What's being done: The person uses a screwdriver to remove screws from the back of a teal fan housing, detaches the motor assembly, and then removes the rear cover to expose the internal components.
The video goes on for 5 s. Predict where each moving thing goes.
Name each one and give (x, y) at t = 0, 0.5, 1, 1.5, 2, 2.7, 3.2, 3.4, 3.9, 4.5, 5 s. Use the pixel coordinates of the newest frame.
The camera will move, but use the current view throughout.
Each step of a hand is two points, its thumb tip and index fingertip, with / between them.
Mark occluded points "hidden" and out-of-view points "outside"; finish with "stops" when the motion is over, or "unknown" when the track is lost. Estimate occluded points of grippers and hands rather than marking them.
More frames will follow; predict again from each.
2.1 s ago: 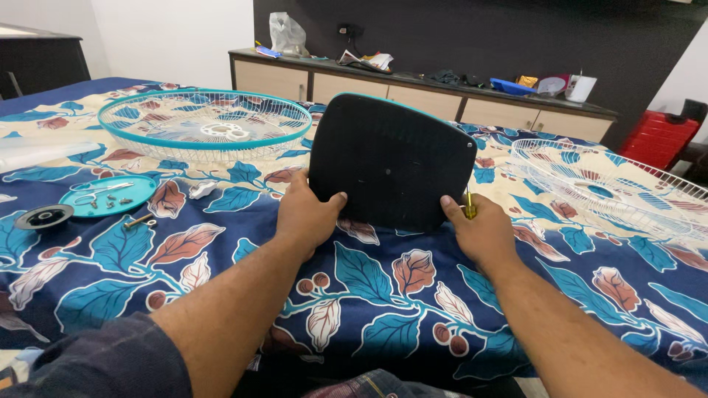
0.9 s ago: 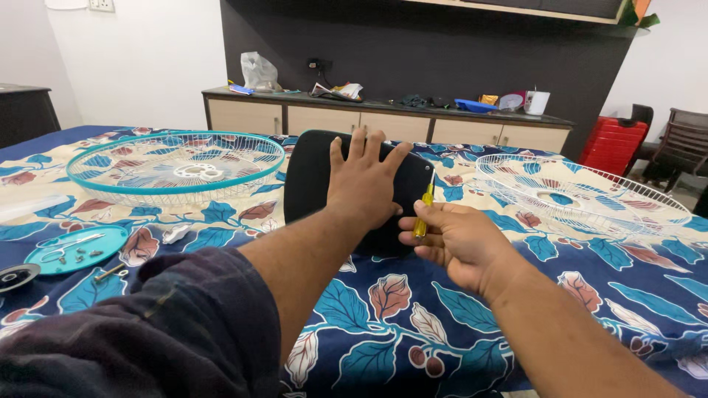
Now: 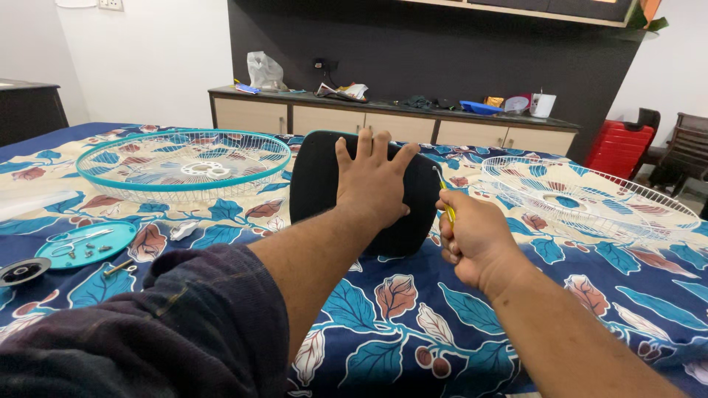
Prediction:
yellow screwdriver: (447, 201) (448, 200) (444, 199) (452, 189) (453, 198) (447, 195) (450, 176) (456, 180) (433, 192) (445, 191) (445, 188)
left hand: (405, 213)/(414, 145) (405, 213)/(414, 145) (406, 212)/(414, 144) (406, 210)/(414, 145) (402, 198)/(417, 145) (403, 182)/(414, 147) (401, 182)/(413, 145) (404, 190)/(414, 144) (409, 197)/(416, 143) (405, 190)/(418, 143) (403, 183)/(418, 144)
right hand: (444, 192)/(437, 205) (445, 190)/(440, 202) (444, 191)/(438, 205) (455, 177)/(437, 185) (450, 180)/(440, 194) (443, 174)/(438, 190) (453, 191)/(459, 188) (451, 194)/(460, 182) (445, 177)/(430, 184) (446, 167)/(437, 181) (438, 160)/(435, 177)

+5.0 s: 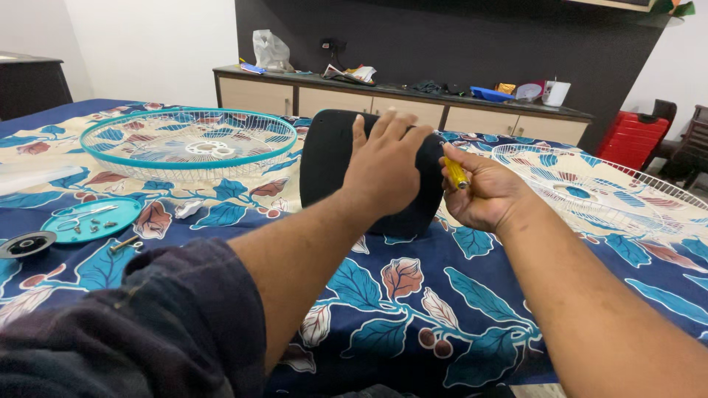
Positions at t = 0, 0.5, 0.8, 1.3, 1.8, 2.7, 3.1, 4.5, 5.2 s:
yellow screwdriver: (455, 171) (438, 152) (437, 151) (432, 153) (443, 151) (457, 149) (442, 164) (443, 169) (308, 152)
left hand: (412, 165)/(430, 125) (446, 189)/(456, 175) (438, 177)/(442, 163) (442, 153)/(424, 158) (442, 149)/(431, 170) (448, 141)/(455, 164) (446, 157)/(455, 169) (439, 145)/(463, 158) (325, 149)/(314, 160)
right hand: (449, 142)/(445, 160) (458, 145)/(442, 163) (434, 176)/(443, 126) (434, 179)/(442, 137) (435, 187)/(443, 138) (445, 176)/(442, 138) (441, 179)/(445, 138) (437, 178)/(446, 138) (429, 159)/(456, 132)

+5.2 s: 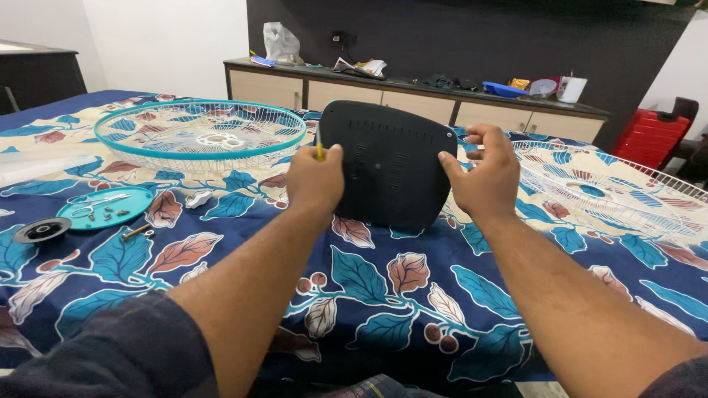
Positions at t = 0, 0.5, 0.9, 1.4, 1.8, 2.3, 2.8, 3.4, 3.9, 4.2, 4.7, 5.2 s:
yellow screwdriver: (320, 148) (307, 185) (303, 186) (303, 186) (302, 186) (302, 187) (302, 188) (301, 186) (352, 213) (372, 210) (178, 173) (160, 203)
small silver screw: (448, 135) (448, 138) (452, 138) (453, 138) (453, 137) (451, 138) (454, 136) (389, 211) (376, 222) (378, 221) hidden hidden
left hand: (336, 145)/(325, 157) (317, 200)/(306, 175) (321, 201)/(312, 182) (321, 200)/(310, 181) (320, 201)/(310, 182) (321, 200)/(310, 180) (321, 202)/(311, 182) (320, 200)/(309, 180) (361, 226)/(353, 211) (376, 226)/(367, 221) (186, 183)/(175, 182) (159, 207)/(148, 210)
right hand: (441, 157)/(469, 130) (446, 140)/(456, 142) (452, 141)/(458, 133) (450, 140)/(459, 143) (454, 140)/(458, 135) (449, 142)/(460, 145) (456, 140)/(460, 136) (389, 206)/(390, 209) (377, 223)/(376, 226) (381, 218)/(375, 225) (380, 224)/(380, 231) (380, 222)/(380, 229)

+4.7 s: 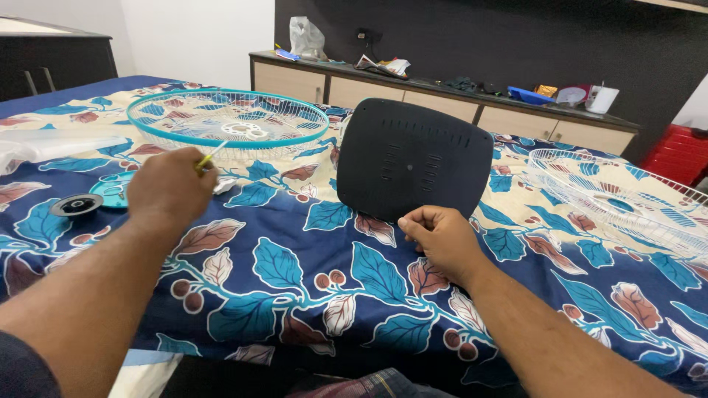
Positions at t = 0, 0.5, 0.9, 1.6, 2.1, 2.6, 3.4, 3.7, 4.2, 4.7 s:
yellow screwdriver: (207, 159) (187, 187) (221, 157) (320, 173) (330, 175) (328, 174) (308, 167) (312, 166) (319, 168) (321, 168)
black vented base cover: (412, 165) (412, 165) (412, 165) (414, 166) (419, 167) (427, 164) (557, 175) (555, 205) (528, 193) (521, 196)
left hand: (213, 170)/(203, 168) (186, 192)/(175, 194) (229, 166)/(221, 160) (336, 174)/(341, 182) (347, 178)/(338, 185) (344, 174)/(341, 171) (324, 162)/(327, 167) (331, 165)/(333, 173) stops
right hand: (402, 221)/(401, 228) (402, 220)/(401, 227) (452, 197)/(466, 199) (445, 203)/(476, 198) (434, 209)/(480, 203) (444, 193)/(495, 189) (549, 211)/(521, 199) (529, 205)/(506, 202) (521, 206)/(500, 210) (542, 214)/(515, 209)

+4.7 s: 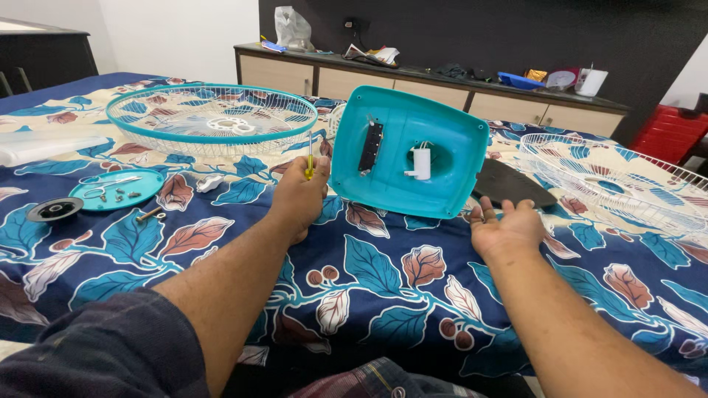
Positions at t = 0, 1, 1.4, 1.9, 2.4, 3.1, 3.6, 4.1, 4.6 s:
yellow screwdriver: (310, 163) (405, 197) (430, 195) (380, 214) (381, 222) (386, 219) (385, 218) (390, 211) (387, 198)
left hand: (325, 158)/(328, 169) (391, 192)/(376, 186) (347, 192)/(325, 171) (363, 191)/(344, 181) (361, 189)/(344, 187) (362, 189)/(345, 187) (362, 189)/(344, 187) (359, 195)/(341, 185) (357, 199)/(339, 187)
right hand: (534, 202)/(506, 198) (401, 211)/(403, 217) (424, 195)/(419, 191) (381, 204)/(365, 212) (388, 215)/(367, 211) (389, 208)/(374, 210) (387, 208)/(374, 211) (389, 201)/(379, 205) (388, 203)/(391, 207)

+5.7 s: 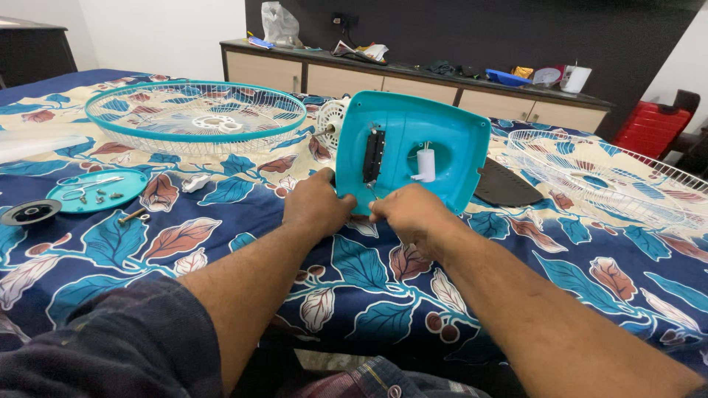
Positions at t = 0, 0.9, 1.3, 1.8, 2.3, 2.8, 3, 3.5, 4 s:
yellow screwdriver: (374, 196) (382, 215) (381, 210) (383, 206) (385, 207) (381, 206) (379, 206) (377, 201) (384, 205)
left hand: (352, 200)/(333, 189) (377, 200)/(354, 158) (378, 245)/(343, 151) (385, 236)/(342, 152) (356, 175)/(342, 166) (383, 233)/(328, 148) (385, 239)/(329, 148) (384, 227)/(328, 149) (367, 184)/(327, 156)
right hand: (371, 204)/(375, 222) (371, 187)/(372, 212) (372, 185)/(376, 208) (386, 188)/(367, 204) (394, 199)/(375, 204) (382, 194)/(374, 202) (379, 193)/(372, 202) (387, 199)/(366, 204) (384, 193)/(371, 203)

